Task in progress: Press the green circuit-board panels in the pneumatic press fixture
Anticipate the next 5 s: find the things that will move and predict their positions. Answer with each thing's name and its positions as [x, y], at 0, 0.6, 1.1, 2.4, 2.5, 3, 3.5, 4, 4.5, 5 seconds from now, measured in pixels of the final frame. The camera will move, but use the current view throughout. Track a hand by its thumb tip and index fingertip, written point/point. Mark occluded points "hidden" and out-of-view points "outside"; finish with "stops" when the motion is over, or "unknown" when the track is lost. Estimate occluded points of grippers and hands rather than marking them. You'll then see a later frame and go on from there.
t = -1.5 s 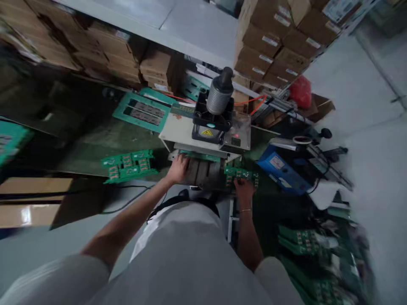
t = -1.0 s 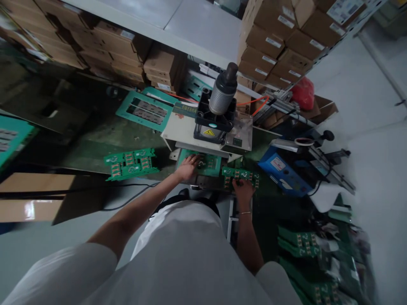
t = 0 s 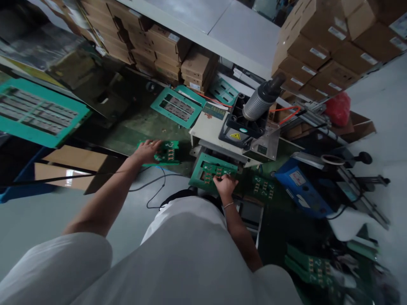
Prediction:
green circuit-board panel: [261, 187] [261, 187] [261, 187] [264, 183] [265, 183] [267, 185] [259, 186] [254, 184] [254, 184] [246, 182]
left hand: [157, 161]/[162, 142] [201, 179]/[206, 163] [200, 178]/[205, 163] [207, 172]/[206, 158] [207, 172]/[206, 159] [205, 171]/[206, 159] [206, 165]/[207, 156] [206, 163]/[209, 156] [211, 181]/[218, 166] [211, 185]/[218, 168]
right hand: [217, 177]/[221, 179] [218, 181]/[228, 170] [220, 184]/[229, 171] unknown

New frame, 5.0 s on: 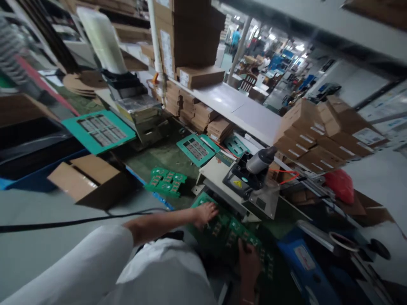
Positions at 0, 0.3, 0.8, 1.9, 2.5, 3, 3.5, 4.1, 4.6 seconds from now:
green circuit-board panel: [213, 222] [178, 184] [168, 181] stops
green circuit-board panel: [245, 241] [228, 231] [212, 218] [213, 221] [222, 203] hidden hidden hidden [213, 217]
green circuit-board panel: hidden [265, 261] [265, 261] [265, 261] [264, 252] [267, 255] [262, 252] [253, 248] [253, 248]
left hand: [205, 231]/[218, 214] [173, 196]/[185, 179] [180, 198]/[189, 182] [196, 220]/[204, 204] [204, 214]/[208, 203] [203, 215]/[208, 206] [206, 210]/[210, 203] [207, 207]/[214, 201] [207, 222]/[218, 209]
right hand: [241, 239]/[240, 246] [229, 231]/[231, 239] [211, 217]/[217, 222] [246, 215]/[246, 217] [265, 257]/[268, 264] [266, 257]/[268, 265] unknown

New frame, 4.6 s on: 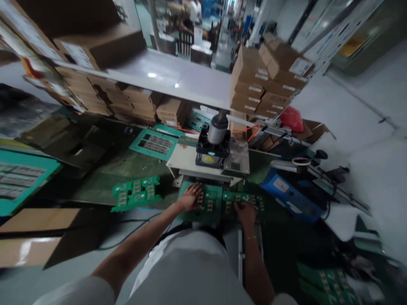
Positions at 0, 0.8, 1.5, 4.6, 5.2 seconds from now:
green circuit-board panel: [201, 199] [159, 191] [139, 191] stops
green circuit-board panel: [243, 202] [229, 201] [202, 202] hidden hidden
green circuit-board panel: hidden [253, 205] [253, 205] [253, 194] [251, 198]
left hand: [198, 206]/[203, 190] [163, 206]/[168, 181] [178, 210]/[182, 189] [193, 206]/[195, 198] [201, 208]/[202, 198]
right hand: [236, 204]/[238, 207] [224, 204]/[228, 206] [199, 202]/[207, 203] [258, 191]/[261, 193] [254, 201]/[258, 204]

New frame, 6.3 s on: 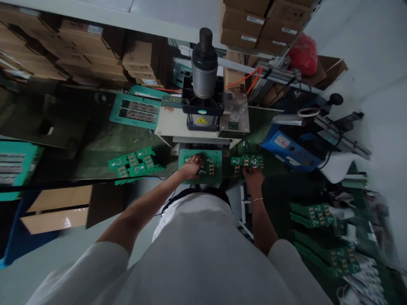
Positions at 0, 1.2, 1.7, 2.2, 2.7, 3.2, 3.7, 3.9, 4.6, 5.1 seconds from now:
green circuit-board panel: [200, 164] [133, 163] stops
green circuit-board panel: [247, 164] [202, 165] [202, 166] [200, 166] [200, 151] hidden hidden hidden [199, 152] [201, 166]
green circuit-board panel: hidden [251, 162] [251, 162] [251, 162] [251, 159] [252, 157] [249, 160] [246, 161] [239, 164] [240, 164]
left hand: [199, 177]/[204, 160] [180, 177]/[182, 159] [186, 176]/[187, 160] [184, 174]/[182, 159] [184, 168]/[177, 155] [163, 172]/[153, 160] [138, 173]/[136, 160] [142, 173]/[136, 160] [195, 164]/[197, 150] [198, 178]/[204, 158]
right hand: [245, 168]/[247, 170] [202, 170]/[210, 162] [214, 166]/[220, 155] [227, 146]/[227, 144] [251, 161]/[255, 163] [252, 161]/[255, 164] [247, 164]/[250, 166] [243, 164]/[246, 167] [232, 165]/[236, 169] [233, 165]/[237, 169]

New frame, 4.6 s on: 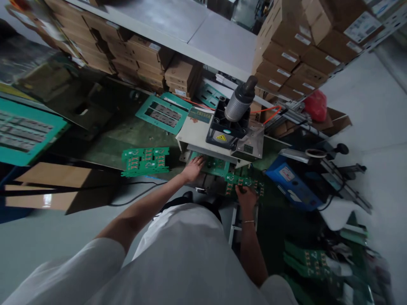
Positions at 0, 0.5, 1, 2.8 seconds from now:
green circuit-board panel: [209, 164] [208, 178] [148, 159] [144, 158]
green circuit-board panel: [244, 186] [245, 186] [214, 180] [203, 178]
left hand: [202, 175]/[207, 162] [202, 189]/[212, 172] [151, 165]/[146, 147] [191, 183]/[182, 165]
right hand: [238, 185]/[240, 190] [238, 185]/[241, 190] [212, 180]/[217, 183] [234, 163]/[234, 162]

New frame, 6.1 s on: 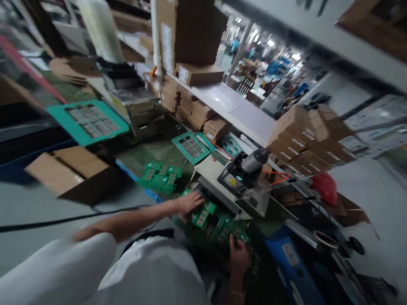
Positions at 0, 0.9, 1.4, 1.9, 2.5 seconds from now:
green circuit-board panel: [200, 212] [164, 176] stops
green circuit-board panel: [234, 233] [205, 216] [205, 219] [205, 220] [213, 203]
left hand: [185, 224]/[205, 205] [185, 210]/[196, 195] [188, 220]/[198, 204] [186, 220]/[195, 203] [188, 213]/[194, 197]
right hand: [232, 238]/[230, 242] [204, 219]/[212, 222] [215, 229]/[225, 222] [238, 214]/[237, 216] [259, 256]/[259, 262]

